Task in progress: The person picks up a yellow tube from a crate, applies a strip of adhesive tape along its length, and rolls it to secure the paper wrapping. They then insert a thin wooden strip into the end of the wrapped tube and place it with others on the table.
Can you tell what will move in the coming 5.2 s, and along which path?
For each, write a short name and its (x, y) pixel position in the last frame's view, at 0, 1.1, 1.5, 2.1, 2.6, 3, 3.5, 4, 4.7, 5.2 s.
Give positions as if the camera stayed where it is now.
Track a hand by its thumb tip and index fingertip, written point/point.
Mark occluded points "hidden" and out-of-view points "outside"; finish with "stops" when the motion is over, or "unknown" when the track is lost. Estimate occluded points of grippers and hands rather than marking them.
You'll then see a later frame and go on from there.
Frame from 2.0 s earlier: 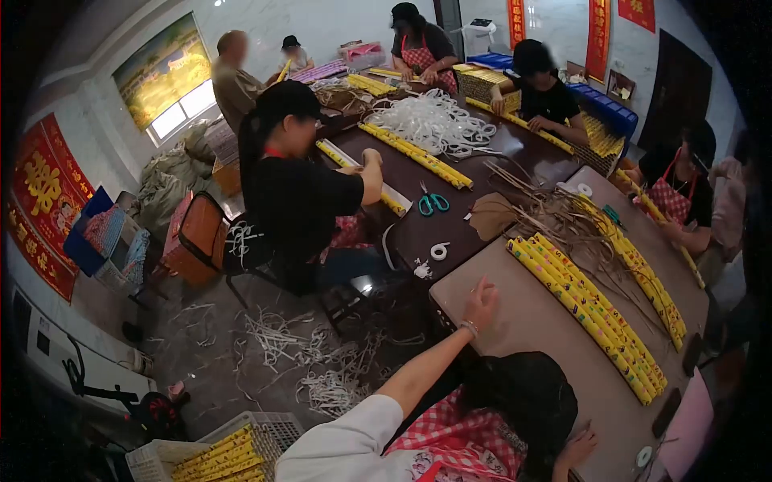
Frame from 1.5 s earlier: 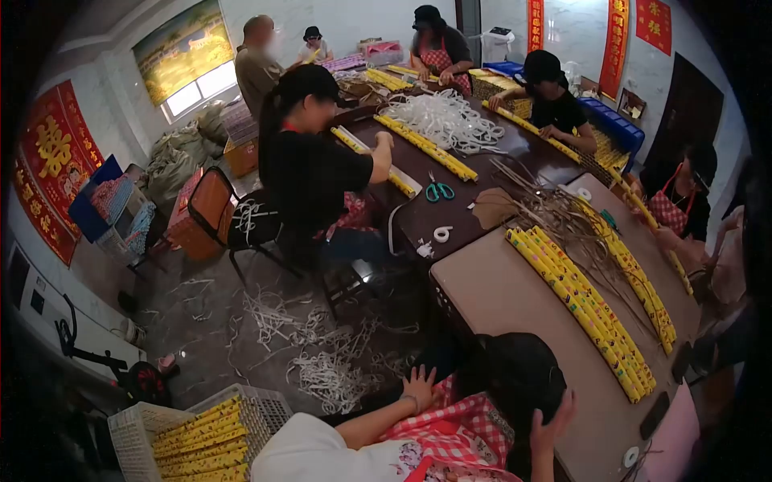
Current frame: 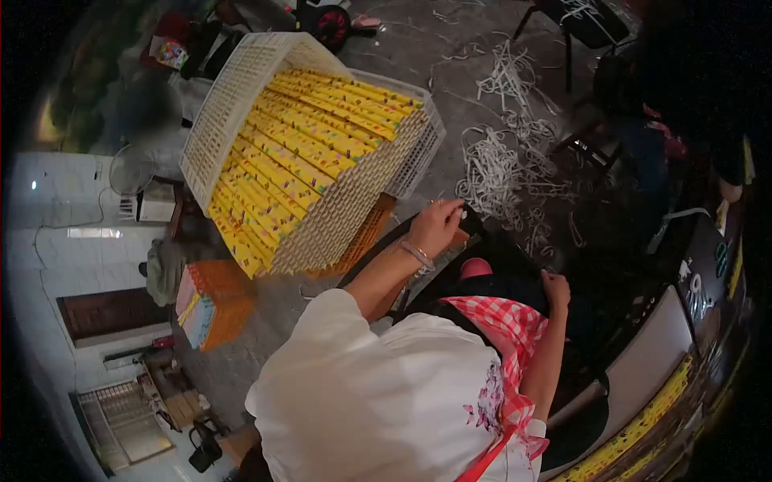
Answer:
yellow patterned paper-wrapped tube: hidden hidden (294, 180) (491, 170) (622, 461) (573, 465) (586, 440) (592, 438) (575, 450) (581, 437)
left hand: (457, 212)/(458, 203) (303, 199)/(302, 209) (328, 189)/(330, 196) (534, 195)/(540, 183) outside outside outside (623, 427)/(624, 436) (616, 425)/(618, 435) (610, 426)/(614, 437)
right hand: (543, 270)/(545, 280) (550, 272)/(545, 289) (549, 272)/(546, 283) (592, 300)/(596, 292) outside outside outside outside outside outside

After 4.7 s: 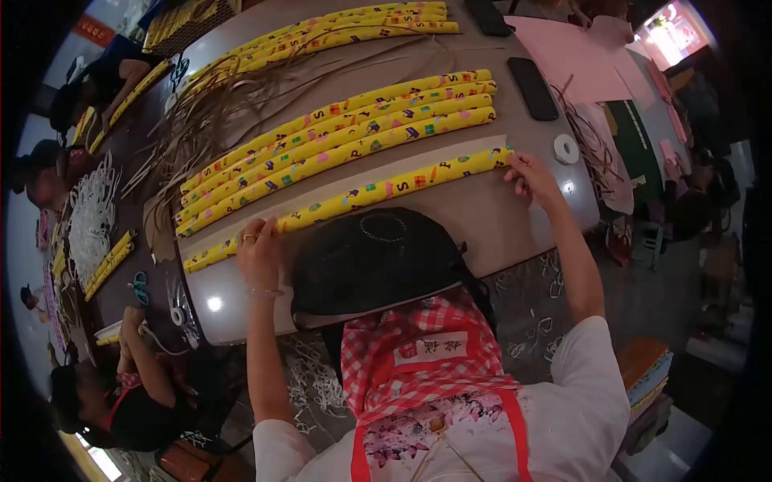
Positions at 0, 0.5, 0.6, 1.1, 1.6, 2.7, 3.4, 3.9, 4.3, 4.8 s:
yellow patterned paper-wrapped tube: (350, 200) (340, 203) (336, 203) (333, 204) (339, 206) (370, 201) (330, 213) stops
white adhesive tape roll: (566, 148) (566, 148) (566, 148) (566, 148) (566, 148) (567, 150) (434, 305) (352, 361) (352, 366) (378, 403)
left hand: (278, 238)/(273, 219) (288, 241)/(280, 222) (290, 239)/(280, 222) (291, 241)/(287, 227) (290, 245)/(293, 231) (295, 240)/(292, 231) (379, 360)/(369, 339) (330, 401)/(318, 393) (330, 412)/(319, 411) (312, 423)/(305, 423)
right hand: (512, 153)/(507, 163) (520, 150)/(515, 155) (522, 148)/(516, 153) (530, 151)/(525, 155) (534, 155)/(527, 159) (575, 167)/(579, 155) (434, 349)/(440, 313) (365, 381)/(352, 381) (355, 384)/(350, 380) (377, 406)/(377, 399)

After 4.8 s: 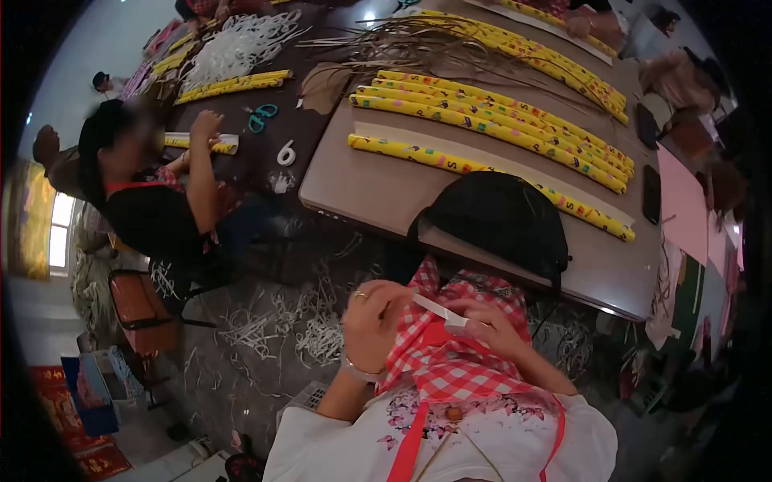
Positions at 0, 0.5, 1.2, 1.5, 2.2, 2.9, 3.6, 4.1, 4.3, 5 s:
white adhesive tape roll: (463, 325) (536, 264) (514, 229) (518, 216) (474, 146) (464, 142) (463, 142) (469, 152) (462, 142) (462, 141)
left hand: (405, 301)/(407, 292) (396, 235)/(393, 224) (321, 214)/(317, 210) (328, 195)/(327, 183) (355, 127)/(352, 126) (361, 126)/(355, 121) stops
right hand: (468, 323)/(459, 324) (525, 275)/(537, 272) (509, 231)/(522, 237) (508, 215)/(501, 209) (470, 146)/(467, 154) (464, 138)/(462, 143) (462, 138)/(462, 145) unknown

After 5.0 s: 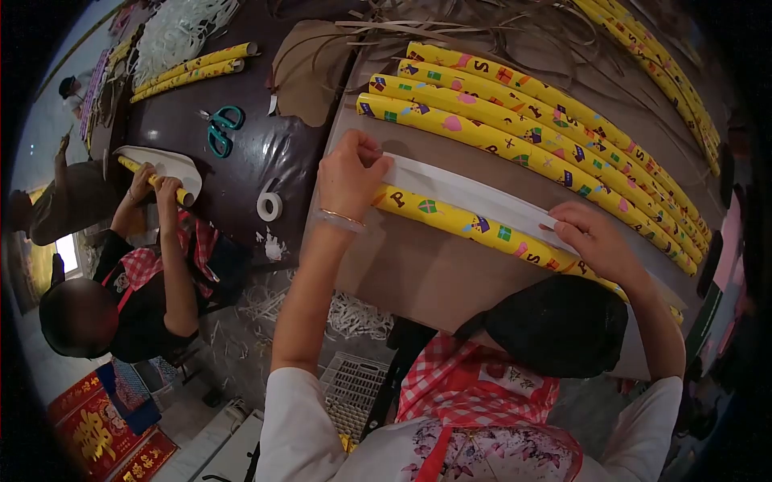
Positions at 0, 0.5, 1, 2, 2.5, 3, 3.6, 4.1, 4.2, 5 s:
left hand: (387, 160)/(369, 149) (385, 160)/(374, 152) (386, 158)/(373, 154) (386, 158)/(372, 153) (386, 158)/(374, 153) (386, 158)/(374, 153) (388, 160)/(364, 149) (361, 154)/(360, 140) (425, 174)/(429, 162) (520, 205)/(509, 194)
right hand: (559, 226)/(554, 226) (559, 225)/(555, 224) (561, 224)/(566, 214) (564, 225)/(561, 216) (560, 222)/(560, 216) (557, 221)/(558, 216) (557, 218)/(559, 211) (555, 220)/(558, 214) stops

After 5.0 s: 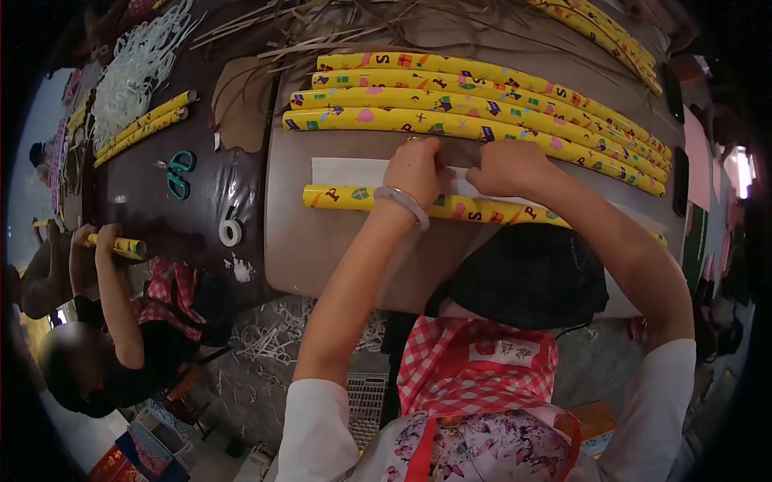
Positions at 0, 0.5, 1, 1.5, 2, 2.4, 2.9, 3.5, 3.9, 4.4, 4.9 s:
white adhesive tape roll: hidden (507, 190) (541, 194) (537, 191) (532, 190) (534, 188) (616, 207) (623, 213) (617, 211) (612, 209) (610, 208)
left hand: (449, 171)/(436, 164) (458, 173)/(438, 169) (461, 168)/(441, 170) (472, 169)/(441, 165) (490, 174)/(477, 172) (493, 174)/(481, 173) (492, 175)/(479, 172) stops
right hand: (484, 178)/(495, 174) (510, 206)/(513, 180) (535, 203)/(546, 192) (540, 206)/(547, 189) (542, 204)/(546, 184) (543, 204)/(545, 183) (610, 215)/(620, 202) (614, 208)/(622, 210) (608, 208)/(621, 209) (605, 206)/(617, 203) (602, 204)/(615, 202)

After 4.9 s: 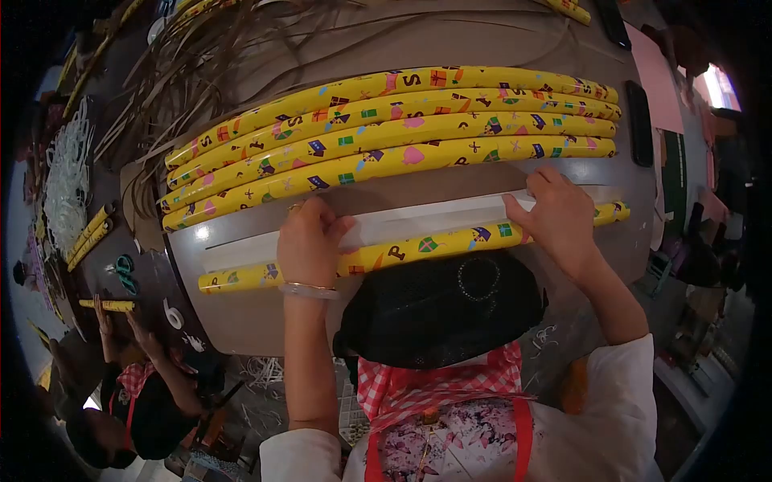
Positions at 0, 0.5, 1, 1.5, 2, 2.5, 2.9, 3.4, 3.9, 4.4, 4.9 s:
left hand: (347, 220)/(324, 223) (347, 220)/(325, 224) (347, 219)/(325, 224) (346, 220)/(325, 223) (347, 221)/(324, 224) (345, 221)/(324, 223) (359, 219)/(345, 214) (472, 202)/(463, 194) (391, 217)/(374, 212) (336, 229)/(312, 231) (485, 196)/(482, 192)
right hand: (512, 203)/(532, 192) (510, 201)/(531, 192) (510, 199)/(529, 192) (508, 197)/(528, 191) (506, 196)/(527, 191) (506, 196)/(525, 190) (506, 196)/(524, 192) (505, 197)/(522, 194) (517, 192)/(523, 194) (516, 189)/(522, 192) (499, 179)/(520, 186)

